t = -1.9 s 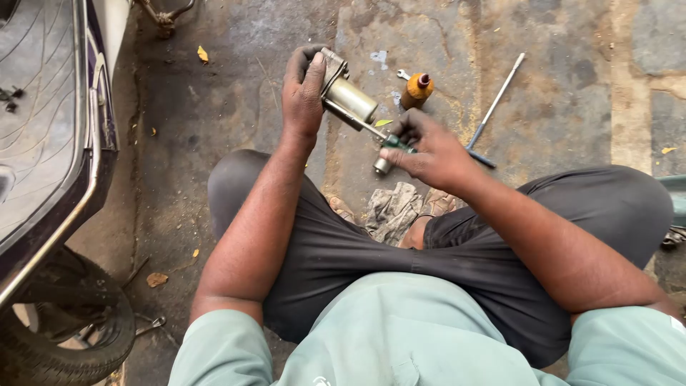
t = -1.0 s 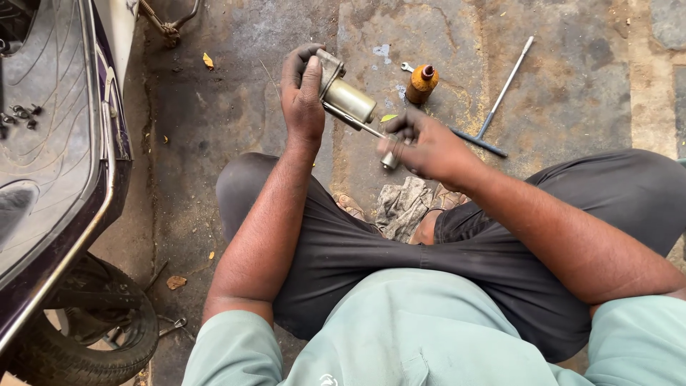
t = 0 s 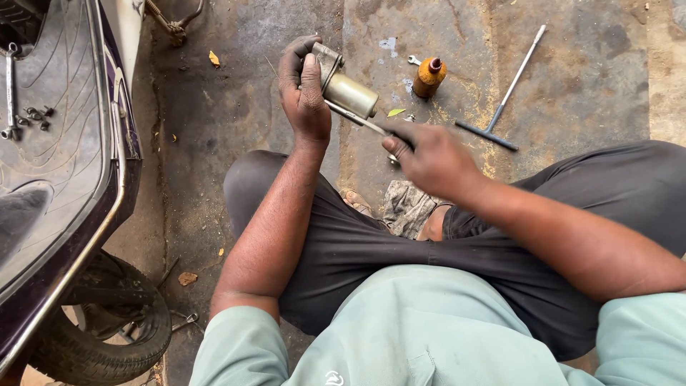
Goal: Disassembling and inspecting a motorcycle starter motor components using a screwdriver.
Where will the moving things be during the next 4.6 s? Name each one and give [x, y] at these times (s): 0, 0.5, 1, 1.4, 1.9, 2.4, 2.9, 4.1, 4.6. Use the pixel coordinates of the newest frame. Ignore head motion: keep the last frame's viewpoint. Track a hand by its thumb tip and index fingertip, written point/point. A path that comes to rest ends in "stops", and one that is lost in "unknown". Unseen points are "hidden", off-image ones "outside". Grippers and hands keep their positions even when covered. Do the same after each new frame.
large metal starter motor: [342, 86] [338, 87] [328, 90] [333, 93] [332, 92] [334, 92] [334, 94] stops
green-handled screwdriver: [382, 131] [374, 142] [396, 101] [397, 107] [396, 101] [395, 110] [396, 111] [398, 109] [398, 117]
left hand: [309, 60]/[313, 42] [305, 61]/[314, 41] [295, 64]/[304, 44] [301, 67]/[311, 47] [298, 66]/[310, 45] [304, 67]/[313, 45] [304, 71]/[313, 48] [310, 74]/[315, 53] [311, 75]/[314, 53]
right hand: [381, 142]/[378, 122] [382, 142]/[365, 152] [407, 119]/[401, 95] [407, 125]/[402, 100] [404, 123]/[402, 96] [406, 118]/[397, 113] [399, 128]/[410, 121] [401, 117]/[403, 106] [406, 116]/[405, 132]

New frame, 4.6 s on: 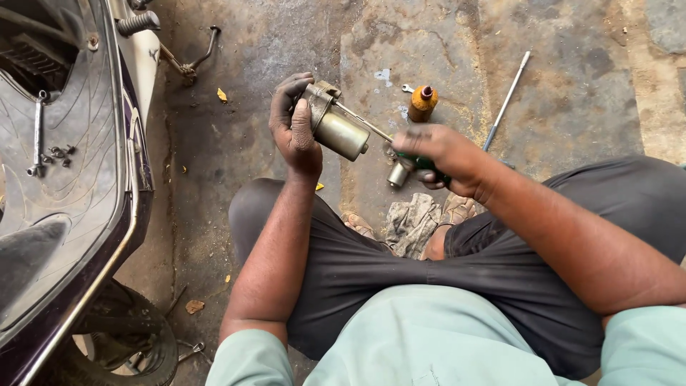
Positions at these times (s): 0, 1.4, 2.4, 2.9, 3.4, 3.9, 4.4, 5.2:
large metal starter motor: [330, 124] [332, 124] [381, 118] [373, 120] [327, 104] [340, 110] stops
green-handled screwdriver: [389, 139] [387, 137] [428, 110] [397, 143] [396, 119] [397, 124] [398, 131] [399, 130]
left hand: [304, 105]/[306, 85] [306, 106]/[310, 85] [342, 93]/[330, 76] [350, 108]/[354, 93] [305, 100]/[291, 79] [319, 103]/[308, 84] [324, 102]/[311, 83] [327, 105]/[313, 82]
right hand: [396, 139]/[397, 153] [388, 149]/[385, 126] [388, 147]/[408, 114] [384, 157]/[389, 122] [407, 138]/[402, 116] [403, 140]/[399, 118] [397, 149]/[411, 133] [406, 128]/[410, 147]

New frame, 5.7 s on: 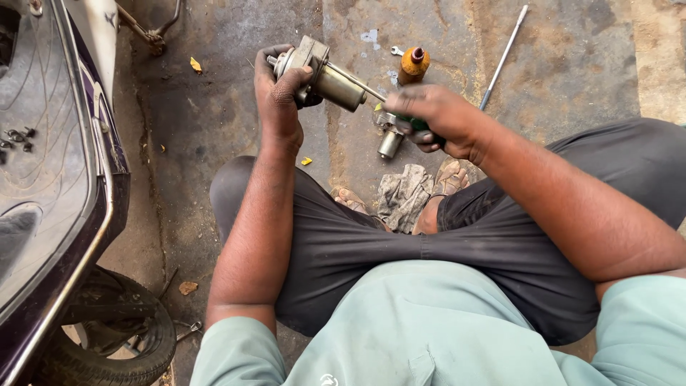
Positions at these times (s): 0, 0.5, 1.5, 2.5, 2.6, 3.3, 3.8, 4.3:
large metal starter motor: [325, 78] [324, 74] [326, 79] [326, 75] [323, 78] [320, 85] [350, 79] [354, 97]
green-handled screwdriver: [383, 100] [384, 90] [381, 89] [382, 95] [384, 94] [378, 101] [396, 92] [387, 115]
left hand: [303, 74]/[288, 47] [298, 68]/[286, 45] [303, 71]/[290, 50] [303, 65]/[293, 51] [304, 68]/[291, 51] [306, 72]/[292, 57] [324, 83]/[317, 45] [329, 58]/[353, 81]
right hand: [390, 102]/[397, 116] [385, 104]/[395, 89] [384, 109]/[380, 79] [379, 112]/[382, 97] [386, 110]/[381, 85] [379, 111]/[378, 97] [382, 92]/[375, 102] [366, 130]/[377, 94]

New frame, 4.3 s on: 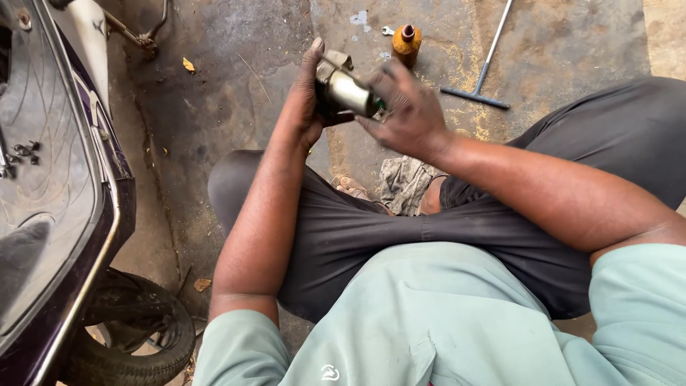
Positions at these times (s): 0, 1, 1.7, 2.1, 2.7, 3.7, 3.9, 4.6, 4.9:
large metal starter motor: [343, 86] [311, 78] [311, 77] [307, 72] [309, 78] [306, 76] [306, 75] [300, 72] [339, 73]
green-handled screwdriver: [377, 102] [353, 103] [346, 112] [345, 94] [345, 104] [347, 110] [352, 99] [367, 94] [386, 76]
left hand: [314, 48]/[342, 70] [285, 54]/[288, 55] [282, 55]/[281, 56] [273, 50]/[273, 49] [279, 52]/[274, 50] [276, 51]/[268, 49] [274, 49]/[264, 47] [257, 54]/[265, 44] [303, 63]/[304, 32]
right hand: [358, 119]/[365, 81] [362, 121]/[353, 97] [351, 120]/[342, 104] [358, 116]/[350, 86] [356, 129]/[348, 100] [353, 117]/[352, 111] [355, 114]/[356, 95] [361, 110]/[367, 99] [360, 97]/[370, 83]

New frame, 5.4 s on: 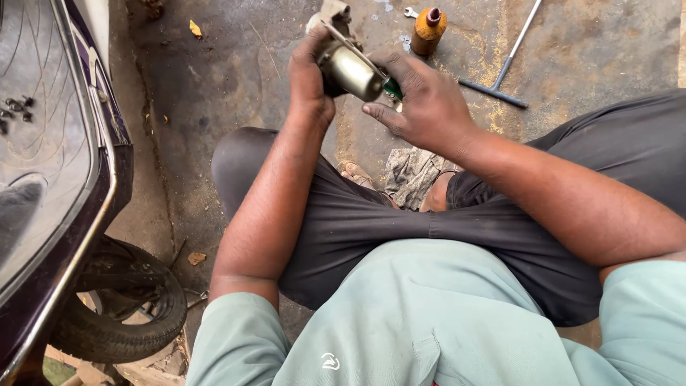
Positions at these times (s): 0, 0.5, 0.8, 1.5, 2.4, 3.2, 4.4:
large metal starter motor: [345, 59] [327, 52] [329, 54] [333, 57] [332, 64] [312, 55] [323, 57]
green-handled screwdriver: [379, 74] [374, 85] [376, 84] [373, 90] [375, 86] [390, 68] [381, 71]
left hand: [319, 29]/[336, 30] [295, 18]/[305, 13] [300, 21]/[305, 12] [304, 23]/[309, 17] [308, 22]/[311, 28] [258, 19]/[283, 9] [298, 22]/[298, 11]
right hand: [363, 110]/[370, 61] [376, 106]/[370, 73] [380, 105]/[371, 69] [376, 94]/[366, 102] [375, 93]/[367, 79] [394, 76]/[390, 59] [383, 79]/[384, 69]

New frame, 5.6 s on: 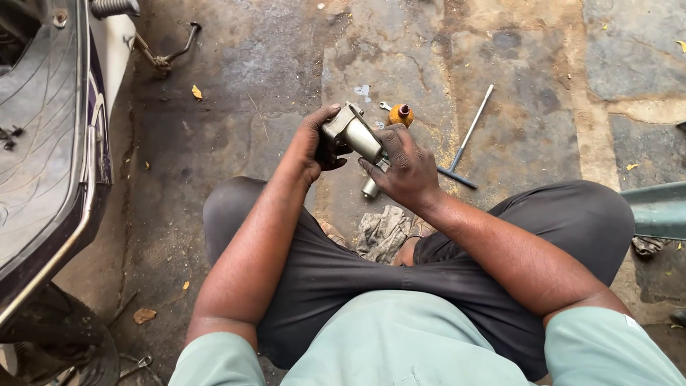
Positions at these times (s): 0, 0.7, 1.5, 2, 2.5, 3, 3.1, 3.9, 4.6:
large metal starter motor: [353, 131] [342, 122] [332, 126] [294, 138] [328, 121] [341, 126] [339, 127] [371, 149] [382, 122]
green-handled screwdriver: [379, 159] [390, 138] [385, 143] [345, 148] [373, 135] [381, 140] [379, 140] [391, 157] [415, 145]
left hand: [334, 104]/[346, 119] [317, 101]/[323, 112] [305, 103]/[316, 111] [321, 106]/[336, 98] [293, 99]/[314, 103] [306, 104]/[319, 120] [307, 104]/[317, 117] [371, 161]/[361, 128] [395, 141]/[370, 99]
right hand: [361, 164]/[375, 132] [390, 155]/[387, 126] [388, 161]/[381, 134] [355, 174]/[344, 144] [374, 155]/[369, 132] [391, 150]/[383, 134] [390, 150]/[381, 134] [366, 184]/[376, 127] [381, 157]/[391, 139]

